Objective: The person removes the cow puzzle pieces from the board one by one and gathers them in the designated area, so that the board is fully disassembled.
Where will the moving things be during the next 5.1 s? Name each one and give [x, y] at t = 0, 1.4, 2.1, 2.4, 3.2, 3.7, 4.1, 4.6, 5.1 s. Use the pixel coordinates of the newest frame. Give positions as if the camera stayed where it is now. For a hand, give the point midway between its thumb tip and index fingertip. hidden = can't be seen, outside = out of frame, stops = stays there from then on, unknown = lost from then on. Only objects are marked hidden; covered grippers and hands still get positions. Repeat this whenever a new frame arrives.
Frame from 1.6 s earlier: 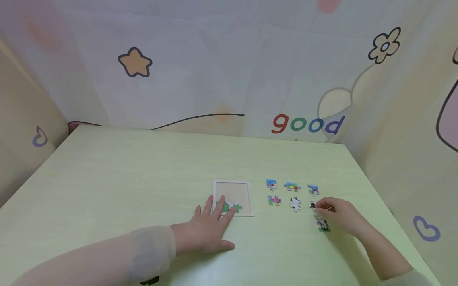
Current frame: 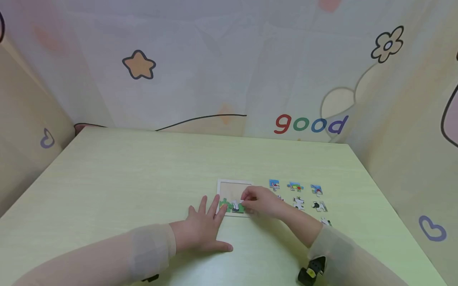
green puzzle piece with white cow legs: [237, 207] [303, 223] [302, 223] [302, 224] hidden hidden hidden hidden hidden
green and yellow corner puzzle piece: [224, 205] [224, 205] [224, 205] [224, 205] [224, 205] [224, 205] [224, 205] [226, 206] [245, 205]
right hand: [243, 198] [304, 214] [302, 213] [301, 213] [239, 194] [234, 198] [235, 197] [230, 197] [248, 195]

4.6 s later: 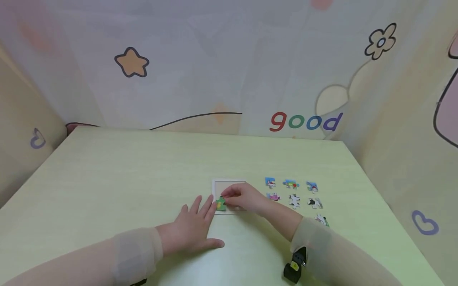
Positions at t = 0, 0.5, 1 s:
green and yellow corner puzzle piece: [221, 204] [240, 203] hidden
right hand: [226, 195] [243, 193] unknown

